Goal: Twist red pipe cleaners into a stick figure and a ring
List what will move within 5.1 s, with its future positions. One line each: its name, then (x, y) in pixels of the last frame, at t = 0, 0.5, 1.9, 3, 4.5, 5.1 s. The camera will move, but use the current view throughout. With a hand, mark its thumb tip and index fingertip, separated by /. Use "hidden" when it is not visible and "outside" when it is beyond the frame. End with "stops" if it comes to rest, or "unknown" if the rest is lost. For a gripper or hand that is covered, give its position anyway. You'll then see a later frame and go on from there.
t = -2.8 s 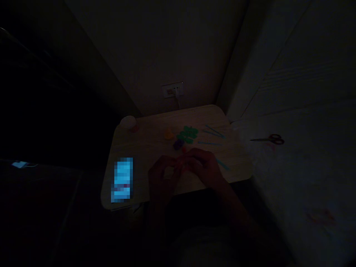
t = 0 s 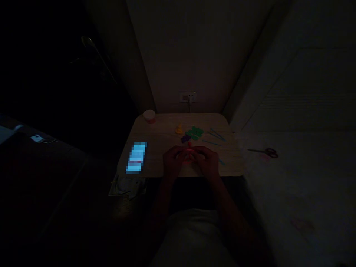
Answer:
red pipe cleaner stick figure: (189, 151) (188, 151) (188, 156) (187, 155) (180, 153) (181, 153)
red pipe cleaner ring: (189, 157) (188, 158) (196, 149) (195, 151) (203, 155) (201, 155)
left hand: (189, 150)/(189, 150) (188, 149)/(185, 147) (192, 151)/(191, 150) (191, 152)/(188, 145) (179, 145)/(175, 143) (181, 145)/(177, 144)
right hand: (191, 151)/(190, 151) (191, 149)/(190, 149) (203, 141)/(201, 142) (198, 147)/(197, 148) (206, 146)/(204, 148) (200, 148)/(197, 151)

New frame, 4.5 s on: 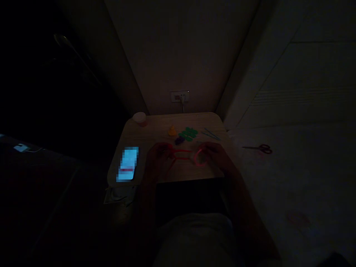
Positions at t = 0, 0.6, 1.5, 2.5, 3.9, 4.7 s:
left hand: (172, 149)/(168, 147) (174, 149)/(170, 147) (177, 152)/(172, 148) (178, 148)/(177, 145) unknown
right hand: (201, 148)/(199, 150) (194, 150)/(192, 154) (193, 154)/(194, 156) (192, 151)/(190, 152) (228, 144)/(233, 140) (227, 144)/(231, 142)

